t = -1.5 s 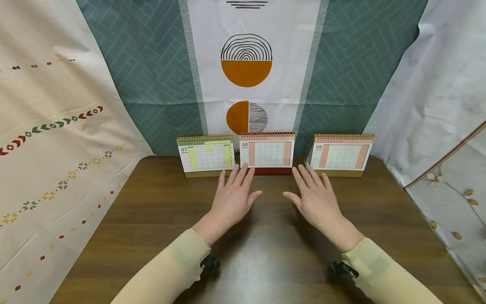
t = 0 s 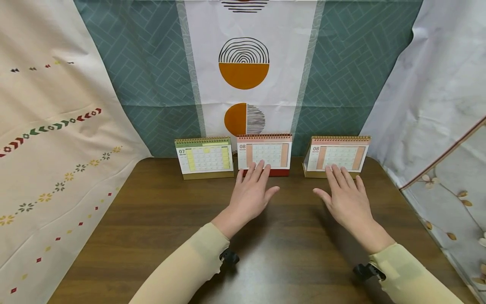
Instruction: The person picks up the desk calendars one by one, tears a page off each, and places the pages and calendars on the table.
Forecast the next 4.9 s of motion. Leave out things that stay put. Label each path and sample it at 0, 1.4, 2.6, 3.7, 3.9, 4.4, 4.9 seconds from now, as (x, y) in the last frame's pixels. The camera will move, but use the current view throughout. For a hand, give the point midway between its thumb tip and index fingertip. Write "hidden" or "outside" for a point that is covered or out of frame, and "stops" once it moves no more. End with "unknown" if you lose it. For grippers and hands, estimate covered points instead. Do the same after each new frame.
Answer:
left hand: (272, 177) (300, 173) (309, 165) (312, 162) (312, 163) (312, 164) (312, 167)
right hand: (319, 179) (351, 173) (360, 162) (362, 158) (361, 157) (358, 160) (357, 170)

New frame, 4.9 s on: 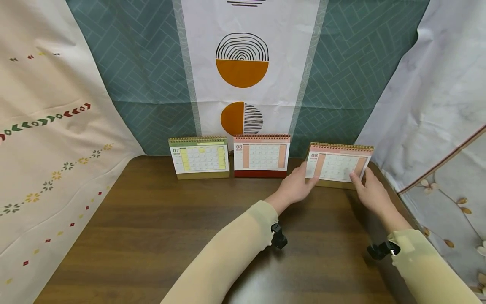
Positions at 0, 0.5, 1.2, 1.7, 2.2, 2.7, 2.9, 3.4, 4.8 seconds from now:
spiral desk calendar with tan base: (338, 165) (336, 171) (332, 182) (324, 187) (309, 189) (296, 188) (293, 188) (284, 184) (261, 173)
pink August calendar page: (338, 164) (336, 169) (332, 180) (324, 184) (309, 186) (296, 185) (293, 185) (284, 181) (262, 168)
left hand: (310, 169) (308, 175) (301, 185) (292, 190) (277, 192) (265, 194) (262, 195) (253, 190) (230, 180)
right hand: (355, 173) (352, 182) (351, 195) (343, 201) (328, 201) (316, 198) (312, 197) (307, 190) (287, 177)

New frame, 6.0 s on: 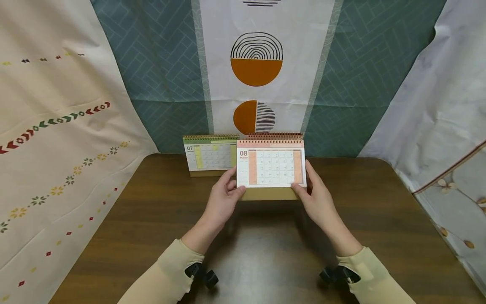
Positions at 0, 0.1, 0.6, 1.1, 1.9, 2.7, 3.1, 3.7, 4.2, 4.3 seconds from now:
spiral desk calendar with tan base: (271, 170) (269, 169) (269, 168) (269, 167) (270, 168) (270, 169) (271, 170) (274, 178) stops
left hand: (239, 177) (238, 176) (238, 175) (239, 176) (239, 177) (241, 178) (242, 179) (247, 181) (250, 185) (251, 185)
right hand: (298, 172) (296, 174) (297, 175) (298, 172) (298, 171) (298, 172) (298, 174) (294, 180) (287, 181) (288, 181)

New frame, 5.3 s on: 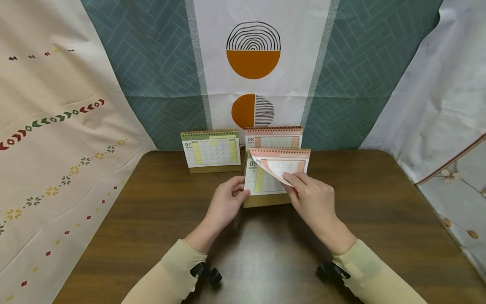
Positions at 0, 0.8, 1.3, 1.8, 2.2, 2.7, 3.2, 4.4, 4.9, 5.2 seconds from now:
pink August calendar page: (281, 165) (281, 159) (277, 146) (312, 136) (349, 126) (348, 124) (380, 126) (380, 159) (373, 178) (371, 187)
right hand: (283, 180) (285, 170) (295, 157) (321, 129) (359, 117) (360, 113) (393, 117) (388, 163) (379, 176) (380, 188)

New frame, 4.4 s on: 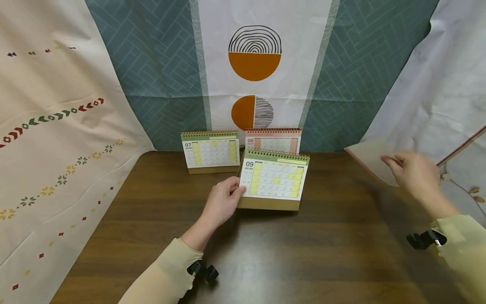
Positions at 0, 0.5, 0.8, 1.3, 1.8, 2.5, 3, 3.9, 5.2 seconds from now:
spiral desk calendar with tan base: (273, 180) (273, 180) (272, 180) (272, 180) (273, 180) (273, 181) (273, 181) (275, 182) (300, 182)
pink August calendar page: (377, 160) (371, 177) (370, 186) (371, 196) (378, 206) (381, 213) (383, 216) (399, 220) (399, 220)
left hand: (244, 188) (244, 188) (244, 188) (244, 188) (244, 188) (244, 189) (244, 189) (245, 191) (265, 190)
right hand: (384, 164) (376, 176) (377, 187) (380, 202) (379, 219) (379, 229) (373, 220) (323, 196) (327, 187)

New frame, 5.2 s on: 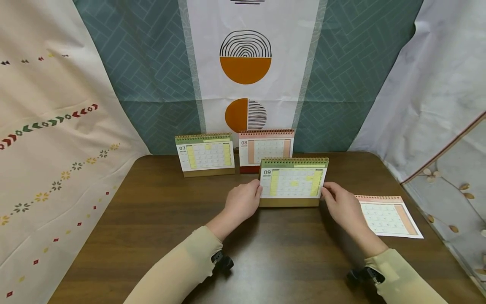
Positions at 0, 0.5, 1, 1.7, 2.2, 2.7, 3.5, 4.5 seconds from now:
spiral desk calendar with tan base: (292, 182) (305, 181) (316, 178) (325, 172) (330, 169) (330, 164) (329, 153) (329, 150)
left hand: (259, 192) (269, 190) (280, 186) (290, 180) (295, 178) (296, 173) (299, 171) (299, 166)
right hand: (320, 187) (331, 188) (341, 187) (346, 185) (352, 196) (353, 174) (346, 164) (348, 161)

